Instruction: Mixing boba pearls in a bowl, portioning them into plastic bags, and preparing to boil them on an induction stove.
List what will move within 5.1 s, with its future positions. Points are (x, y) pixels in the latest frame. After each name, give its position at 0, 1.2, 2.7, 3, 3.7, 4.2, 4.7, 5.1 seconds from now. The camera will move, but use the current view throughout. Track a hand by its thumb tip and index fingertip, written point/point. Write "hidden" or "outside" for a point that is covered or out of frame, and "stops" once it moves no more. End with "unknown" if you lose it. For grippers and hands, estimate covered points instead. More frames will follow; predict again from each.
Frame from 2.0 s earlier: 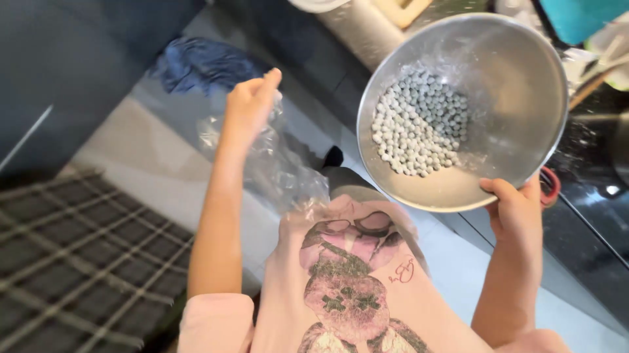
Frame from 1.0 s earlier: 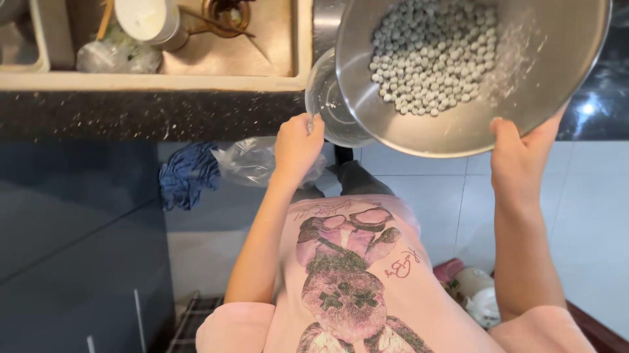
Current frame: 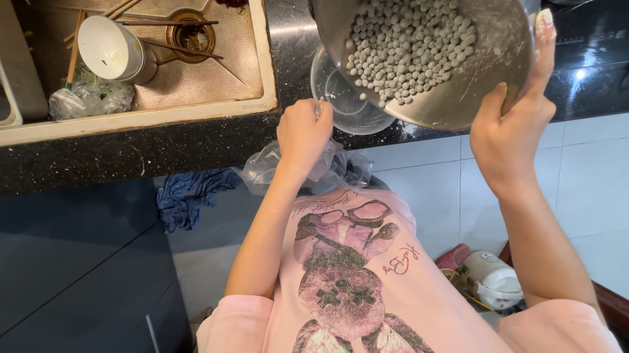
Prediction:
large steel mixing bowl: (428, 39) (417, 32) (507, 33) (505, 41) (438, 26) (200, 72) stops
clear plastic bowl: (349, 96) (354, 90) (339, 90) (323, 106) (302, 126) (288, 120) (291, 126) (294, 162)
clear plastic bag: (310, 167) (303, 166) (296, 171) (262, 180) (235, 193) (221, 187) (192, 208) (174, 220)
pale green boba pearls: (410, 49) (373, 71) (336, 93) (320, 108) (301, 125) (285, 117) (288, 128) (290, 164)
left hand: (325, 101)/(319, 119) (324, 104)/(318, 123) (306, 118)/(302, 129) (289, 137)/(291, 150) (271, 160)/(269, 178) (259, 157)/(260, 179) (250, 185)/(234, 192) (176, 239)/(156, 228)
right hand: (507, 85)/(551, 34) (494, 94)/(503, 55) (533, 99)/(609, 82) (512, 121)/(579, 81) (464, 92)/(497, 56) (363, 168)/(349, 120) (335, 146)/(317, 103) (325, 169)/(307, 129)

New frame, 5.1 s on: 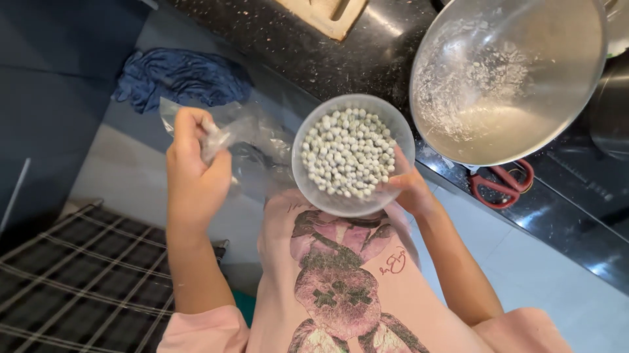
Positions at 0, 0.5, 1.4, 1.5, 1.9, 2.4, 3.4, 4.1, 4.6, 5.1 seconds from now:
clear plastic bowl: (353, 155) (205, 226) (236, 89) (222, 100) (161, 145) (167, 156) (207, 116) (178, 54) stops
clear plastic bag: (236, 135) (183, 104) (230, 134) (233, 137) (247, 154) (253, 162) (230, 171) (223, 151) (228, 172) (275, 113)
pale green boba pearls: (348, 154) (267, 204) (285, 89) (283, 99) (289, 135) (241, 160) hidden (232, 156) (241, 168) (248, 177)
left hand: (221, 156)/(214, 131) (214, 156)/(197, 137) (266, 212)/(272, 187) (253, 200)/(261, 189) (185, 175)/(199, 171) (188, 171)/(199, 179) (213, 165)/(221, 174) (197, 168)/(207, 177) (183, 172)/(195, 178) (227, 192)/(177, 148)
right hand: (390, 182)/(377, 135) (303, 200)/(276, 160) (317, 128)/(320, 122) (305, 127)/(346, 96) (307, 149)/(316, 98) (326, 176)/(303, 142) (372, 130)/(386, 96) (368, 130)/(378, 128) (257, 172)/(255, 129) (262, 128)/(264, 135)

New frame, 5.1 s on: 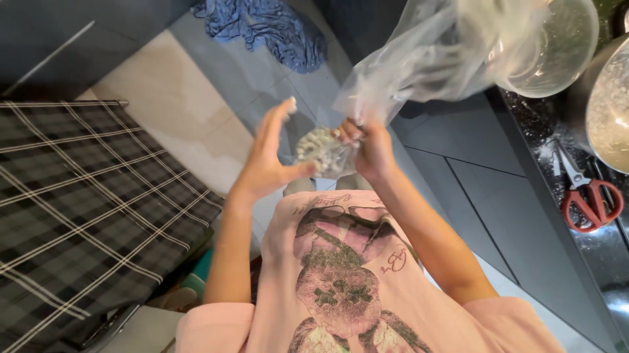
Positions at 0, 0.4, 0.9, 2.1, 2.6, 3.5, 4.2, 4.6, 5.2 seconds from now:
clear plastic bag: (378, 103) (367, 120) (372, 123) (369, 124) (358, 107) (357, 101) (372, 111) (384, 95) (376, 97)
pale green boba pearls: (322, 152) (331, 152) (336, 154) (362, 167) (360, 155) (364, 143) (377, 144) (383, 138) (394, 127)
left hand: (322, 162)/(291, 101) (323, 150)/(331, 126) (318, 146)/(334, 127) (363, 147)/(377, 135) (344, 117)/(360, 118) (349, 86)/(356, 106) (351, 97)/(351, 123) (369, 101)/(383, 101) (369, 120)/(379, 91)
right hand: (356, 112)/(358, 120) (380, 109)/(364, 108) (376, 109)/(371, 125) (376, 134)/(358, 125) (371, 150)/(358, 124) (338, 198)/(356, 174) (419, 130)/(381, 115) (395, 199)/(394, 182) (396, 152)/(423, 112)

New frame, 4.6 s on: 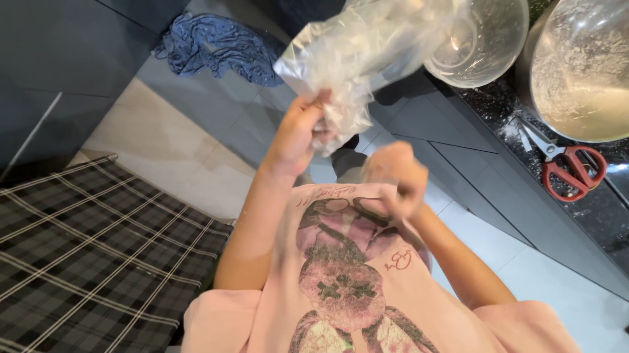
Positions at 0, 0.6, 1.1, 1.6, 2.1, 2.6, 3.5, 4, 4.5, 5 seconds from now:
clear plastic bag: (339, 93) (330, 97) (325, 100) (329, 135) (342, 176) (327, 172) (327, 162) (309, 137) (336, 118) (324, 114)
pale green boba pearls: (347, 134) (354, 121) (341, 150) (330, 176) (349, 193) (341, 170) (327, 127) (299, 110) (317, 118) hidden
left hand: (326, 101)/(340, 99) (328, 120)/(331, 90) (315, 103)/(325, 114) (230, 98)/(203, 83) (333, 150)/(340, 153) (338, 132)/(351, 145) (316, 126)/(331, 131) (311, 137)/(310, 142) (318, 161)/(324, 154) (315, 159)/(327, 145)
right hand: (372, 191)/(368, 174) (362, 145)/(378, 101) (324, 152)/(329, 88) (334, 145)/(327, 162) (343, 168)/(333, 183) (349, 161)/(339, 150) (331, 187)/(329, 202) (368, 173)/(348, 160) (343, 147)/(348, 118) (334, 135)/(336, 131)

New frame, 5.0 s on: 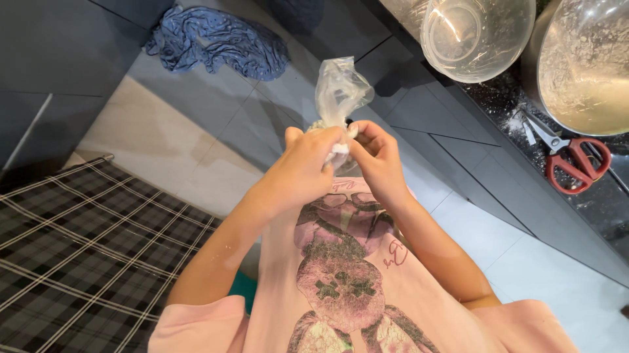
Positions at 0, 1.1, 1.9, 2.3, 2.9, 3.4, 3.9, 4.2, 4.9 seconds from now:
clear plastic bag: (337, 118) (343, 158) (323, 151) (324, 154) (326, 167) (316, 156) (330, 155) (285, 114) (233, 44)
pale green boba pearls: hidden hidden (322, 139) (324, 151) (312, 149) (300, 147) (314, 157) (306, 126) (250, 53)
left hand: (325, 164)/(339, 151) (327, 155)/(339, 139) (305, 151)/(294, 136) (312, 136)/(289, 129) (334, 173)/(330, 161) (299, 156)/(310, 155) (309, 162)/(319, 157) (282, 116)/(291, 105) (231, 89)/(179, 54)
right hand: (347, 140)/(349, 135) (371, 158)/(342, 157) (352, 150)/(347, 146) (366, 149)/(359, 160) (361, 143)/(364, 146) (404, 127)/(402, 138) (438, 129)/(430, 136) (408, 123)/(397, 97) (375, 127)/(366, 113)

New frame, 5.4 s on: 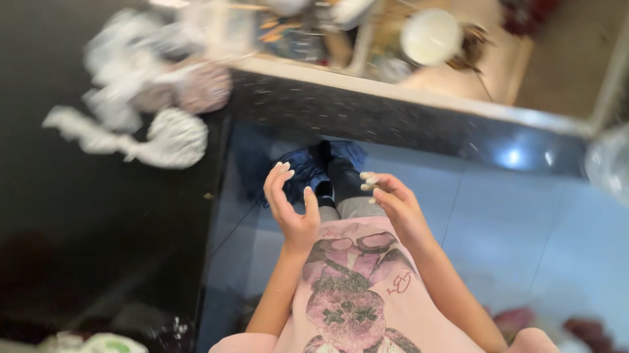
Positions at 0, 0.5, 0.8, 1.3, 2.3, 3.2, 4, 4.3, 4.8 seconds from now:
left hand: (309, 188)/(293, 173) (486, 176)/(503, 168) (589, 212)/(604, 204) outside (599, 167)/(596, 155) (598, 162)/(595, 150) (596, 164)/(595, 152) (596, 164)/(594, 152) (611, 168)/(612, 157)
right hand: (380, 192)/(372, 183) (488, 224)/(481, 215) (550, 247)/(541, 239) outside (609, 163)/outside (610, 166)/outside outside outside outside

